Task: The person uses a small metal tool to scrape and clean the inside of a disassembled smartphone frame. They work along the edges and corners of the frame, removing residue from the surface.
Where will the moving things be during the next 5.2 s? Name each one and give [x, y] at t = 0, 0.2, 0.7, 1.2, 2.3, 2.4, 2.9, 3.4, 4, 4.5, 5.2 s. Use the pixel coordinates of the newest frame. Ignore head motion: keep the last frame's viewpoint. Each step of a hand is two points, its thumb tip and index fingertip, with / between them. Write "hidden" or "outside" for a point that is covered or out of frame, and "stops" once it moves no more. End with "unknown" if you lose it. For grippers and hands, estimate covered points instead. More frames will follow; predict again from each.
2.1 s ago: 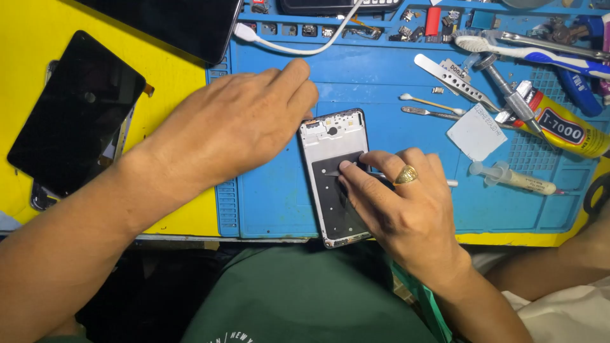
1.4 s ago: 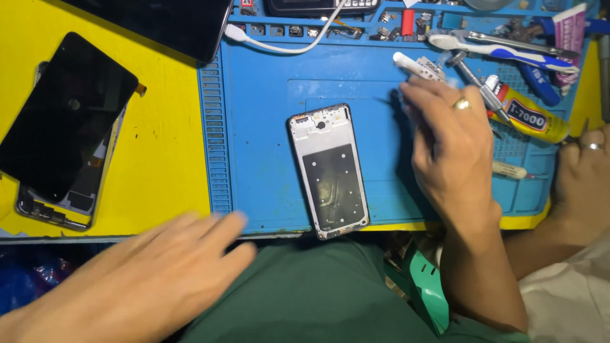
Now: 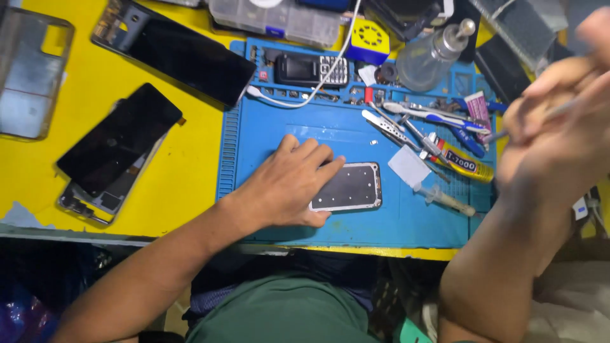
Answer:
disassembled smartphone frame: [334, 187] [332, 187] [328, 186] [319, 181] [318, 172] stops
silver precision knife: [543, 116] [590, 27] [548, 34] hidden [327, 188] [327, 188] [330, 197] stops
left hand: [324, 215]/[340, 160] [325, 216]/[341, 158] [298, 218]/[311, 153] [293, 214]/[298, 155] [285, 205]/[284, 163] [286, 205]/[283, 163] [288, 207]/[283, 166] stops
right hand: [606, 73]/[580, 24] outside outside/[596, 15] [410, 191]/[412, 194] [306, 204]/[300, 196] [306, 204]/[301, 197] [305, 209]/[300, 201] stops

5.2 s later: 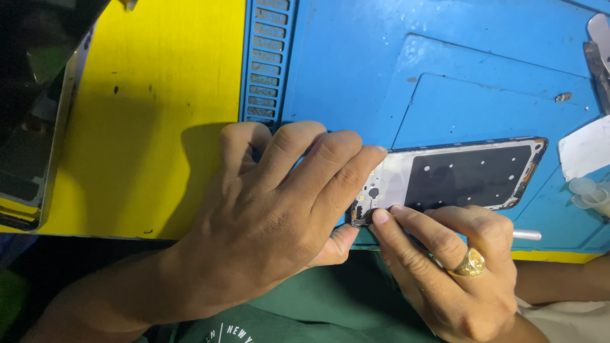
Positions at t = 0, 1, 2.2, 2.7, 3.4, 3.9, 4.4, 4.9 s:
silver precision knife: [448, 226] [448, 227] [451, 219] [451, 211] [454, 196] [456, 189] [458, 181] [459, 189]
left hand: [350, 204]/[366, 156] [357, 207]/[371, 152] [353, 216]/[373, 154] [349, 218]/[365, 156] [345, 220]/[363, 155] [344, 211]/[366, 151] [344, 210]/[363, 157] [347, 227]/[370, 155]
right hand: [384, 227]/[381, 214] [386, 223]/[386, 212] [392, 214]/[389, 205] [391, 205]/[389, 196] [389, 188]/[389, 183] [386, 185]/[388, 175] [388, 174]/[390, 163] [400, 178]/[402, 167]

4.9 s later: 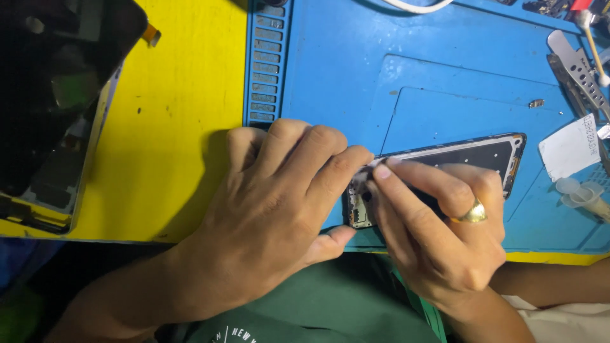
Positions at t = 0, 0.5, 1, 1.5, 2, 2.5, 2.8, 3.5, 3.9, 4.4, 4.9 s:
disassembled smartphone frame: [431, 181] [438, 185] [440, 189] [436, 193] [436, 189] [433, 182] [431, 184] [431, 184] [432, 184] [444, 190] [436, 187]
silver precision knife: [432, 189] [453, 232] [462, 224] [459, 226] [440, 194] [438, 184] [437, 185] [436, 191] [439, 184] [450, 201] [450, 195]
left hand: [340, 229]/[353, 161] [363, 207]/[339, 223] [374, 222]/[355, 228] [232, 342]/outside [349, 195]/[355, 160] [350, 220]/[350, 166] [349, 219]/[344, 169] [347, 222]/[342, 170] [348, 213]/[345, 169] [381, 189]/[341, 210] [318, 264]/[278, 258]
right hand: [381, 181]/[381, 171] [402, 235]/[400, 225] [417, 214]/[416, 207] [409, 215]/[409, 206] [377, 192]/[382, 179] [379, 189]/[378, 175] [378, 188]/[377, 175] [373, 193]/[374, 179] [376, 189]/[376, 174] [397, 200]/[399, 188] [405, 194]/[397, 178]

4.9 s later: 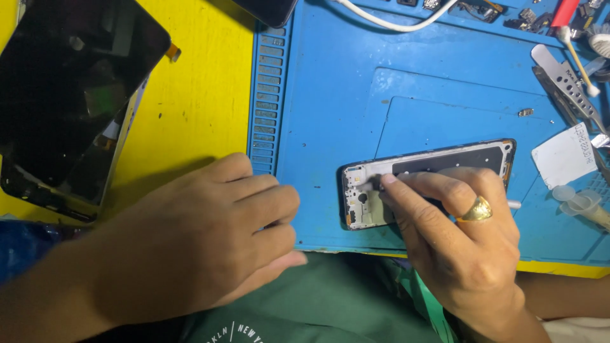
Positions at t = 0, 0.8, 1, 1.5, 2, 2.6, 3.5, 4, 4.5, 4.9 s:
silver precision knife: [437, 191] [422, 188] [421, 189] [420, 191] [424, 196] [445, 214] [445, 215] [446, 215] [448, 221] [437, 216]
left hand: [311, 253]/[274, 246] [336, 225]/[355, 201] [337, 224]/[354, 202] [338, 225]/[354, 201] [350, 225]/[355, 207] [358, 170]/[341, 204] outside unknown
right hand: [395, 191]/[388, 175] [373, 173]/[374, 164] [369, 178]/[371, 168] [373, 174]/[374, 165] [379, 174]/[379, 169] [405, 194]/[403, 187] [403, 196]/[404, 186] [401, 194]/[404, 188] [401, 202]/[406, 195] [395, 199]/[397, 196]

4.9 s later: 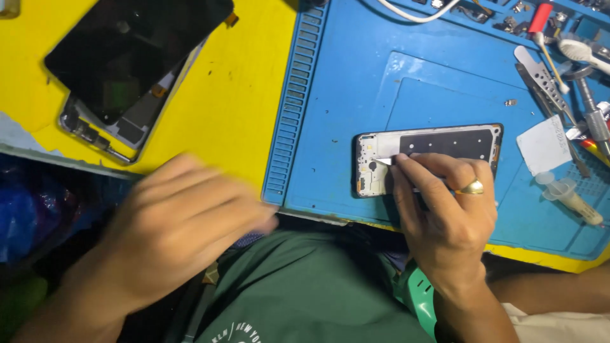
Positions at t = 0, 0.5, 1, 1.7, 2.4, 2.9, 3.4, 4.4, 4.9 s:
disassembled smartphone frame: [427, 161] [427, 161] [427, 161] [427, 161] [426, 165] [417, 163] [428, 157] [400, 190] [403, 176]
silver precision knife: [435, 174] [471, 200] [473, 212] [527, 199] [450, 151] [447, 151] [458, 241] [463, 208] [454, 204]
left hand: [270, 214]/[258, 229] [338, 138]/[320, 150] [310, 176]/[297, 203] [236, 274]/[208, 275] [314, 279]/[288, 278] [397, 197]/[413, 135] [405, 195]/[414, 132] [375, 241]/[382, 215] [374, 215]/[380, 207]
right hand: [399, 162]/[402, 156] [435, 181]/[438, 181] [435, 191]/[441, 195] [493, 175]/[499, 167] [437, 142]/[438, 123] [445, 135]/[448, 127] [446, 227]/[440, 220] [427, 190]/[430, 218] [429, 205]/[423, 168]

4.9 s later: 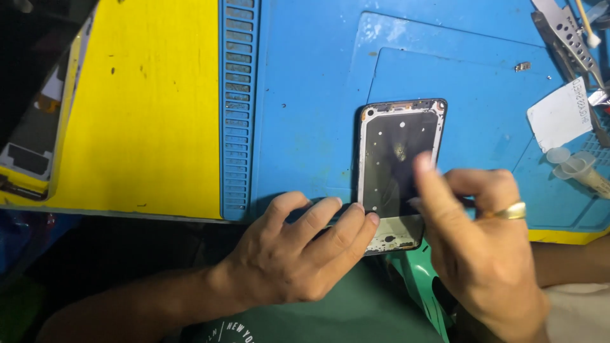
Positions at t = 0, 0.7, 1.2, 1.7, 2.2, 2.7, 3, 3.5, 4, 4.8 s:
silver precision knife: [462, 206] [440, 181] [441, 181] [442, 179] [444, 179] [441, 182] [444, 179] [446, 173] [447, 164] [453, 138]
left hand: [364, 230]/[372, 217] [368, 227]/[377, 209] [367, 232]/[378, 209] [368, 228]/[380, 208] [366, 232]/[380, 208] [370, 229]/[381, 211] [368, 234]/[382, 210] [371, 233]/[382, 211] [371, 230]/[381, 210] [373, 223]/[380, 206]
right hand: [430, 204]/[423, 163] [396, 180]/[389, 174] [394, 177]/[388, 171] [394, 174]/[390, 168] [394, 176]/[392, 169] [394, 180]/[390, 174] [396, 176]/[391, 168] [394, 172]/[393, 164] [394, 165]/[391, 152] [395, 136]/[394, 127]

